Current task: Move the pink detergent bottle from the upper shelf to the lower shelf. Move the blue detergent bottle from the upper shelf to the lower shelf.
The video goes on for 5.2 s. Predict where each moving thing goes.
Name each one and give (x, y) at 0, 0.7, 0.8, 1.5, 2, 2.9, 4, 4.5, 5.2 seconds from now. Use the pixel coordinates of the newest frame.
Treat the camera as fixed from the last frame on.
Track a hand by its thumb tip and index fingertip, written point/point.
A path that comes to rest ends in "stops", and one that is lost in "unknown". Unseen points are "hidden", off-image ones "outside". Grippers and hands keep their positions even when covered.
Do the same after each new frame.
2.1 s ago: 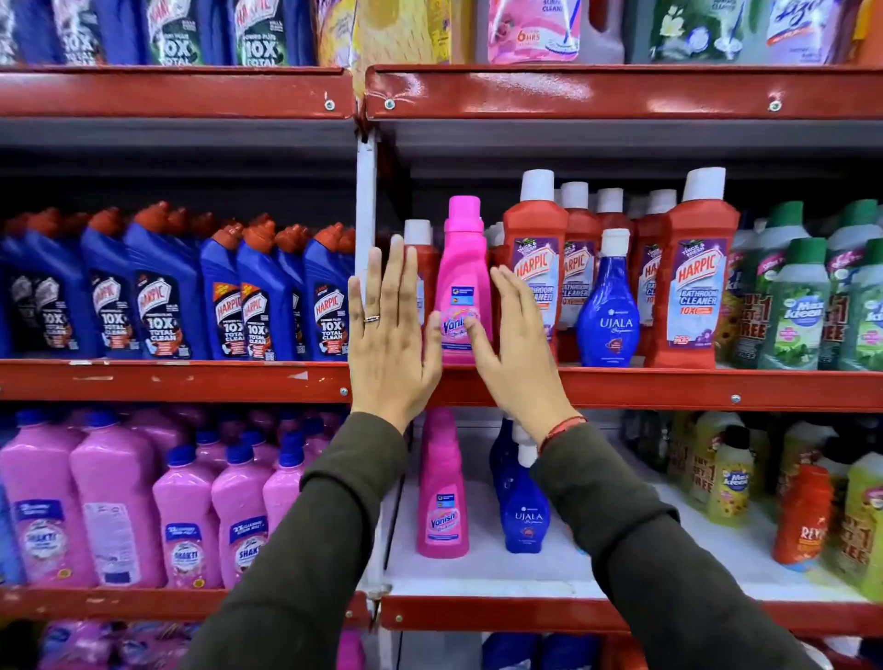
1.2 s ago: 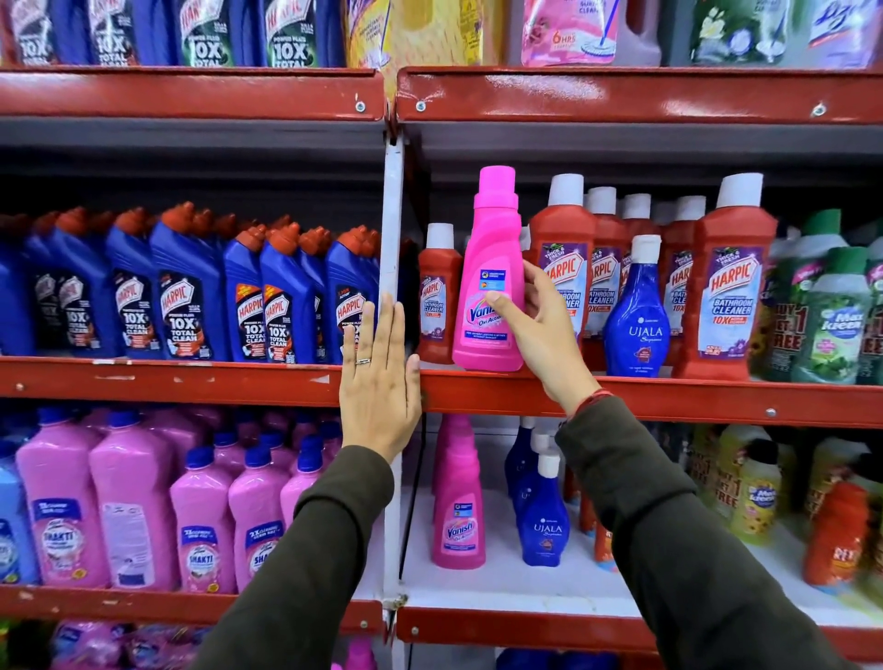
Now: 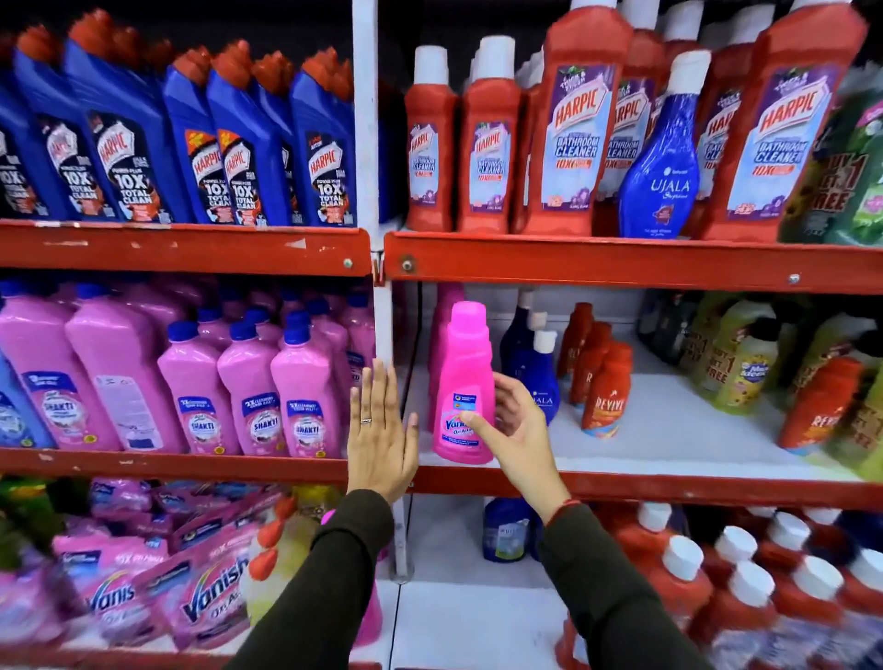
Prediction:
blue Ujala detergent bottle: (662, 164) (662, 164) (662, 164) (662, 164) (662, 164) (674, 152) (567, 400) (550, 415) (554, 415)
left hand: (405, 410)/(379, 361) (413, 426)/(382, 383) (412, 427)/(383, 383) (463, 388)/(434, 337) (535, 231)/(507, 165) (530, 235)/(510, 172) (491, 400)/(476, 348) (483, 439)/(461, 392) (512, 437)/(495, 387)
right hand: (464, 417)/(483, 377) (451, 416)/(470, 384) (454, 417)/(471, 384) (515, 387)/(541, 342) (667, 223)/(713, 165) (681, 161)/(696, 130) (570, 413)/(577, 375) (553, 425)/(562, 394) (558, 425)/(571, 389)

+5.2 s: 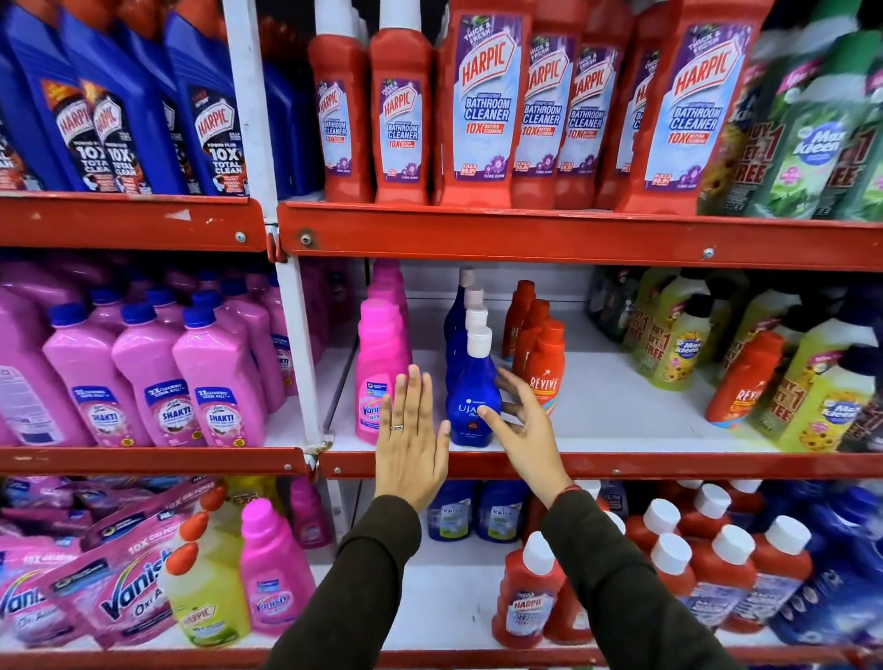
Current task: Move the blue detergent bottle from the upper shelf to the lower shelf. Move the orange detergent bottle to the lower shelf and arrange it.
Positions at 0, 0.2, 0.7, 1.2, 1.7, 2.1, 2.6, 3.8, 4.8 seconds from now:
blue Ujala detergent bottle: (473, 397) (488, 377) (488, 377) (488, 377) (488, 377) (488, 377) (488, 377) (488, 377) (480, 398)
orange Revive detergent bottle: (744, 378) (744, 378) (744, 378) (742, 378) (629, 381) (558, 393) stops
left hand: (438, 420)/(416, 369) (482, 417)/(463, 365) (498, 415)/(479, 370) (497, 415)/(478, 369) (497, 415)/(478, 368) (497, 416)/(478, 370) (508, 417)/(489, 369) (556, 402)/(526, 382) (461, 388)/(462, 388)
right hand: (483, 406)/(498, 369) (529, 395)/(555, 360) (711, 378)/(767, 362) (737, 363)/(765, 344) (627, 361)/(651, 345) (548, 371)/(577, 353) (545, 379)/(579, 352) (589, 400)/(569, 389) (507, 403)/(487, 391)

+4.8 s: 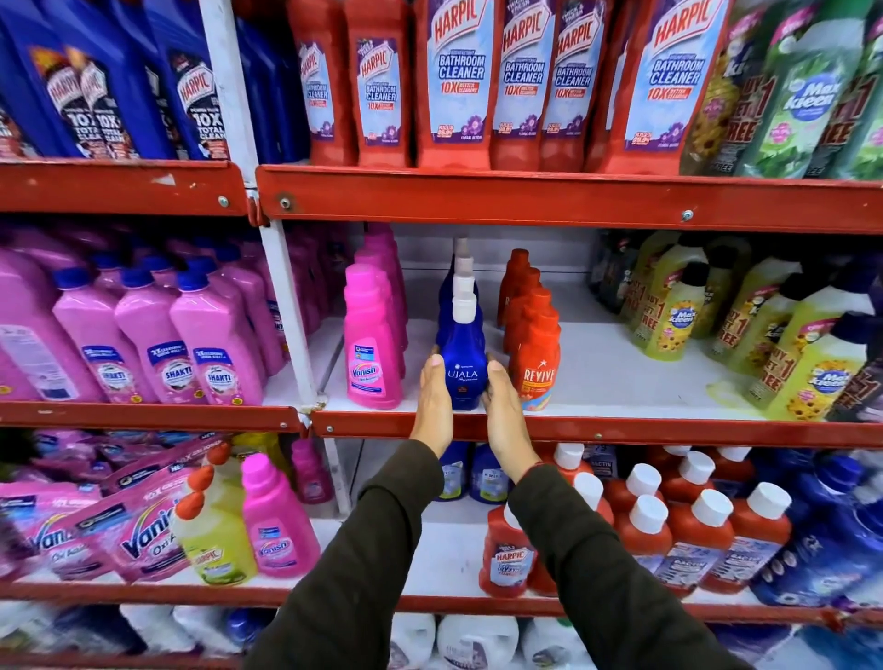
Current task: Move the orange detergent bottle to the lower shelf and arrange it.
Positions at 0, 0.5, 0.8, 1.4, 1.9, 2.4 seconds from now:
left hand: (444, 351)/(451, 354) (415, 361)/(417, 338) (336, 353)/(334, 339) (348, 345)/(364, 355) (344, 344)/(363, 355) (353, 345)/(333, 330)
right hand: (488, 366)/(470, 355) (500, 369)/(495, 347) (425, 376)/(415, 358) (392, 363)/(377, 359) (386, 365)/(381, 362) (401, 356)/(408, 333)

